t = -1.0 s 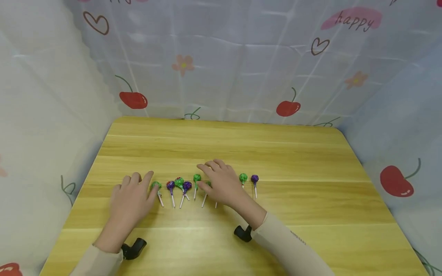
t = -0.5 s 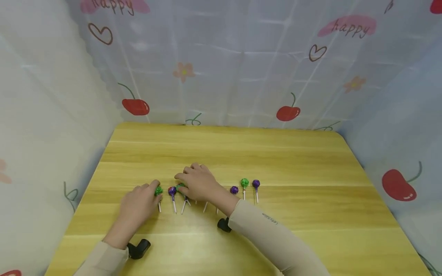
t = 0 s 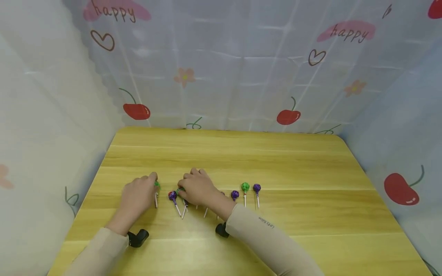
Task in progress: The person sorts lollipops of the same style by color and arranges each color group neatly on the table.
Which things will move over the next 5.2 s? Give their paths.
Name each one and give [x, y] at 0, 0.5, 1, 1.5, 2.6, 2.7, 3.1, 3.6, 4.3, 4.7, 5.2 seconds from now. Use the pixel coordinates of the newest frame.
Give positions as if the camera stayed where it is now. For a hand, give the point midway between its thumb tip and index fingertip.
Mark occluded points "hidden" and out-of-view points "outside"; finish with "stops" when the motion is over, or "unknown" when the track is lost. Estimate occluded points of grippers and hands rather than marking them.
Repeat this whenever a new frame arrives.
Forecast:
green lollipop: [157, 189] [159, 170] [158, 170] [157, 169] hidden hidden [157, 169] stops
green lollipop: [180, 192] [181, 191] [180, 179] [178, 168] [181, 170] stops
green lollipop: [199, 190] [199, 190] [199, 190] [199, 190] [199, 190] [199, 190] [199, 190] [202, 188] [204, 170] stops
left hand: [158, 185] [160, 168] [160, 167] [160, 167] [179, 163] [187, 168] [203, 183] [205, 190] [205, 171] stops
right hand: [180, 191] [180, 193] [180, 177] [180, 168] [198, 162] [202, 167] [207, 190] [210, 197] [210, 197] [210, 197] [210, 193]

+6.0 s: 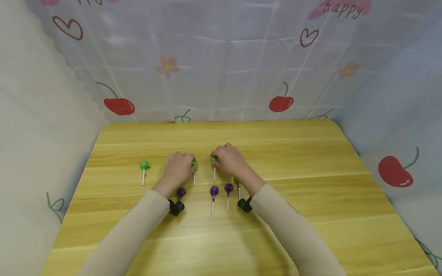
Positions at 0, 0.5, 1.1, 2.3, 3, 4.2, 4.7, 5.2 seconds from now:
green lollipop: [238, 183] [238, 183] [238, 183] [239, 169] [241, 162] stops
purple lollipop: [166, 198] [166, 198] [166, 198] [166, 198] [166, 198] [165, 196] [159, 198] [136, 211]
left hand: [198, 166] [199, 166] [199, 165] [189, 166] [181, 171] [169, 191] [163, 196] [144, 212]
right hand: [212, 161] [213, 163] [225, 155] [237, 169] [238, 160] [178, 194] stops

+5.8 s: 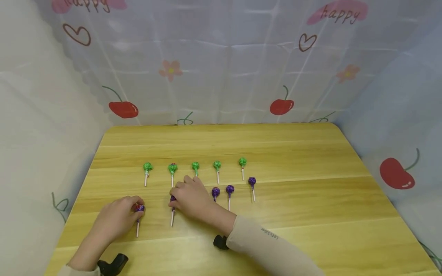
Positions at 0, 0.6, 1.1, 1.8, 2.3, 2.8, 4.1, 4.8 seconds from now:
purple lollipop: [215, 194] [215, 194] [215, 194] [215, 194] [215, 194] [216, 193] [203, 203] [201, 204]
left hand: [147, 212] [148, 210] [148, 205] [169, 192] [208, 191] [221, 191] [204, 204] [204, 206]
right hand: [174, 203] [169, 210] [168, 209] [197, 185] [227, 184] [228, 192] stops

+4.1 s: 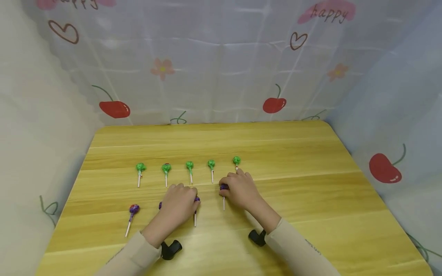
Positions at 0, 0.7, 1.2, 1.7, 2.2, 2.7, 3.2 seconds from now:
purple lollipop: [224, 189] [224, 189] [223, 190] [215, 202] stops
left hand: [198, 203] [198, 206] [199, 205] [198, 204] [200, 203] [196, 200] [188, 199]
right hand: [221, 191] [221, 190] [220, 190] [212, 202] [212, 198] [242, 176] [244, 179]

